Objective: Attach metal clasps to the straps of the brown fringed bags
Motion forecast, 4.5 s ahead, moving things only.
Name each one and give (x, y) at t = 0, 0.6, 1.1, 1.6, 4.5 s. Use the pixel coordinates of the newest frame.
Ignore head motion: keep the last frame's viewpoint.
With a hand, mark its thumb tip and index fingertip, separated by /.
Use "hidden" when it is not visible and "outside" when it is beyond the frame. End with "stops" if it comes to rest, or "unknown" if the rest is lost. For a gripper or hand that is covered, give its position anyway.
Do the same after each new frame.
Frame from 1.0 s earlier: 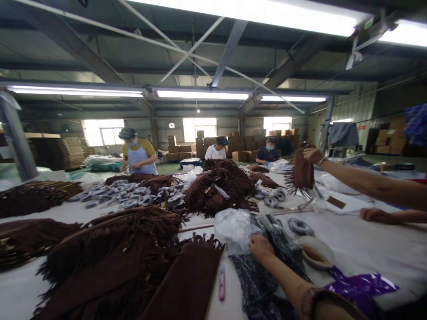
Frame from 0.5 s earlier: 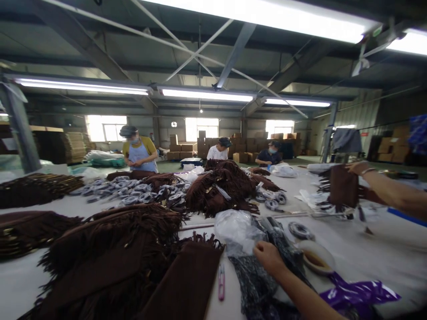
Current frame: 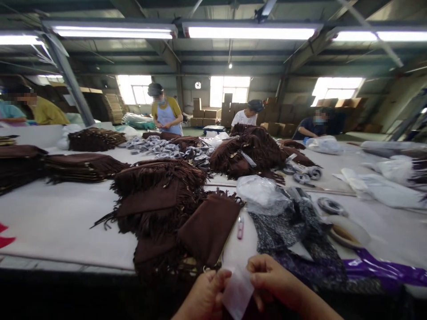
small white tissue paper piece: (238, 290) (230, 285) (232, 283) (234, 281) (241, 294)
left hand: (227, 270)/(232, 283) (233, 283)/(229, 284) unknown
right hand: (248, 280)/(254, 281) (295, 240)/(294, 249) (339, 231)/(338, 226) (337, 240)/(341, 253) (263, 239)/(265, 250)

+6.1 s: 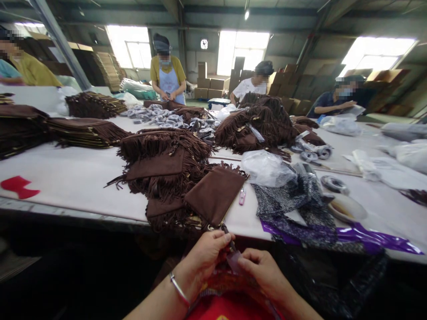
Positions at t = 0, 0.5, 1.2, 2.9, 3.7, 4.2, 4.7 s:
brown fringed bag with strap: (216, 194) (215, 194) (216, 194) (215, 196) (217, 203) (213, 211) (213, 209)
small white tissue paper piece: (235, 263) (235, 264) (237, 264) hidden (213, 246) (201, 257) (203, 258)
left hand: (236, 237)/(233, 243) (234, 239)/(232, 245) (234, 238)/(231, 244) (227, 222)/(226, 228) (218, 242)/(215, 251) (205, 254)/(208, 262) (207, 262)/(213, 263)
right hand: (238, 260)/(240, 270) (237, 260)/(240, 270) (237, 257)/(238, 267) (227, 229)/(232, 239) (239, 249)/(233, 250) (202, 290)/(204, 265) (211, 255)/(208, 263)

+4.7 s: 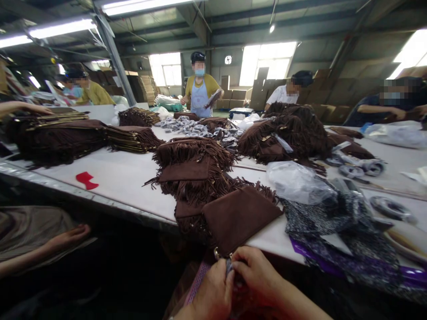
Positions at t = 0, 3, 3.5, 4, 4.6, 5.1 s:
small white tissue paper piece: (229, 265) hidden (236, 254) (233, 260) (233, 259) (235, 268)
right hand: (237, 264)/(234, 271) (392, 225)/(396, 235) (300, 255)/(296, 256) (234, 258)/(241, 270) (232, 255)/(241, 266) (242, 272)/(239, 279)

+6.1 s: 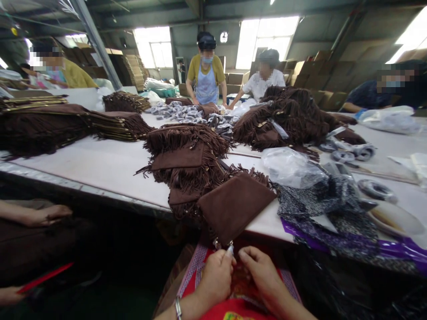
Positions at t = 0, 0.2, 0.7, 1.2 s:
small white tissue paper piece: (232, 252) (233, 253) (234, 242) (231, 244)
right hand: (236, 251)/(239, 260) (236, 251)/(234, 259) (233, 240)/(231, 252) (232, 238)/(226, 246)

